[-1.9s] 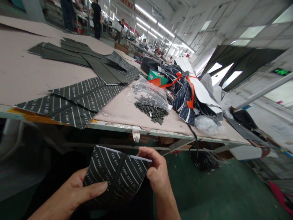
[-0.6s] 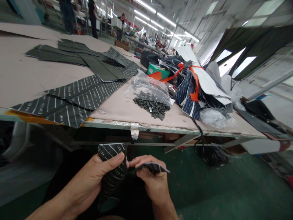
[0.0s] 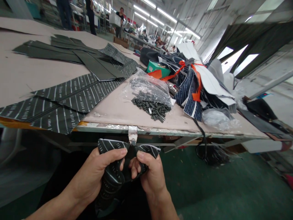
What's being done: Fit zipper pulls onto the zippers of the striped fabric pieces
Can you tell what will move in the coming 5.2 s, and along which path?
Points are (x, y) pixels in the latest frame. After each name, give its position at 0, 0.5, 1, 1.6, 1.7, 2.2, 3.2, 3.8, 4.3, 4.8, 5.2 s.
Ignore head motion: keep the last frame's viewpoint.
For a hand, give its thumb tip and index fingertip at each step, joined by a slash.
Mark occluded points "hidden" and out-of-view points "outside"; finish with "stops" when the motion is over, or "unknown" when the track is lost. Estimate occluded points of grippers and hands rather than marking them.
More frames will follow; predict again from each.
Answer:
dark striped fabric piece with zipper: (121, 166) (122, 164) (122, 164) (123, 163) (123, 163) (123, 162) (129, 158) (128, 165) (129, 164) (129, 163) (130, 170)
left hand: (129, 150)/(119, 167) (132, 149)/(123, 166) (133, 149)/(124, 164) (134, 147)/(126, 163) (134, 148)/(126, 163) (133, 147)/(126, 163) (123, 168)/(120, 174) (136, 146)/(135, 142) (136, 148)/(134, 146) (130, 148)/(133, 148) (128, 151)/(131, 155)
right hand: (138, 154)/(139, 171) (137, 152)/(139, 167) (137, 151)/(138, 166) (138, 150)/(139, 166) (138, 150)/(139, 164) (137, 149)/(137, 163) (134, 172)/(134, 171) (136, 155)/(135, 152) (135, 154)/(135, 153) (138, 149)/(137, 150) (141, 141)/(139, 146)

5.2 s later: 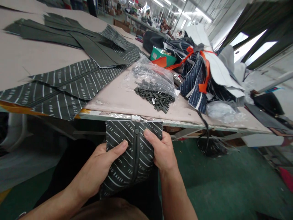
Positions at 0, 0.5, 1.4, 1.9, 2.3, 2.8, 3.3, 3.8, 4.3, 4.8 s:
dark striped fabric piece with zipper: (133, 156) (133, 145) (131, 154) (131, 156) (131, 158) (131, 159) (131, 156) (132, 153) (131, 153) (131, 159)
left hand: (131, 140)/(134, 143) (137, 137)/(137, 132) (142, 135)/(139, 130) (142, 137)/(140, 138) (141, 141)/(138, 139) (141, 142)/(135, 143) (142, 139)/(138, 134) (143, 135)/(138, 130) (121, 160)/(125, 159) (120, 152)/(124, 147)
right hand: (144, 130)/(142, 135) (139, 129)/(140, 127) (135, 150)/(134, 146) (137, 143)/(137, 144) (136, 146)/(136, 144) (137, 147)/(137, 143) (137, 145)/(137, 143) (137, 140)/(138, 137) (145, 154)/(141, 156) (145, 148)/(144, 153)

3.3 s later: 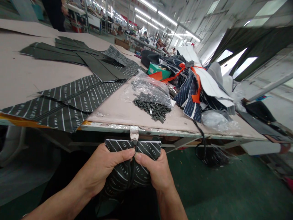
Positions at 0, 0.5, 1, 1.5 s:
left hand: (140, 149)/(136, 144) (141, 145)/(137, 140) (120, 172)/(123, 171) (119, 163)/(123, 159)
right hand: (136, 155)/(136, 154) (136, 150)/(136, 148) (143, 165)/(139, 167) (143, 159)/(143, 163)

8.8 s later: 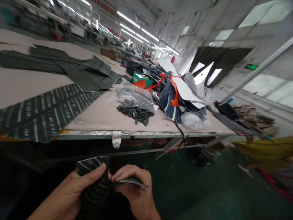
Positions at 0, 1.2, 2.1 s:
dark striped fabric piece with zipper: (98, 182) (99, 173) (99, 170)
right hand: (110, 186)/(113, 184) (119, 152)/(120, 162) (119, 150)/(119, 163)

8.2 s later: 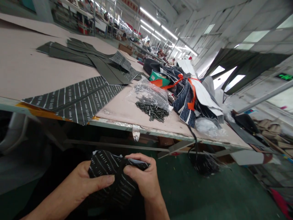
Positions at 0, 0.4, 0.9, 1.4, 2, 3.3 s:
dark striped fabric piece with zipper: (117, 178) (120, 175) (118, 164) (122, 157) (125, 155) (133, 150)
left hand: (118, 176)/(118, 173) (131, 158)/(121, 167) (127, 155)/(124, 161) (133, 141)/(124, 154) (134, 142)/(128, 153) (137, 138)/(133, 144)
right hand: (123, 171)/(125, 160) (132, 172)/(127, 170) (128, 170)/(129, 169) (142, 145)/(142, 156) (140, 143)/(141, 153) (141, 140)/(140, 145)

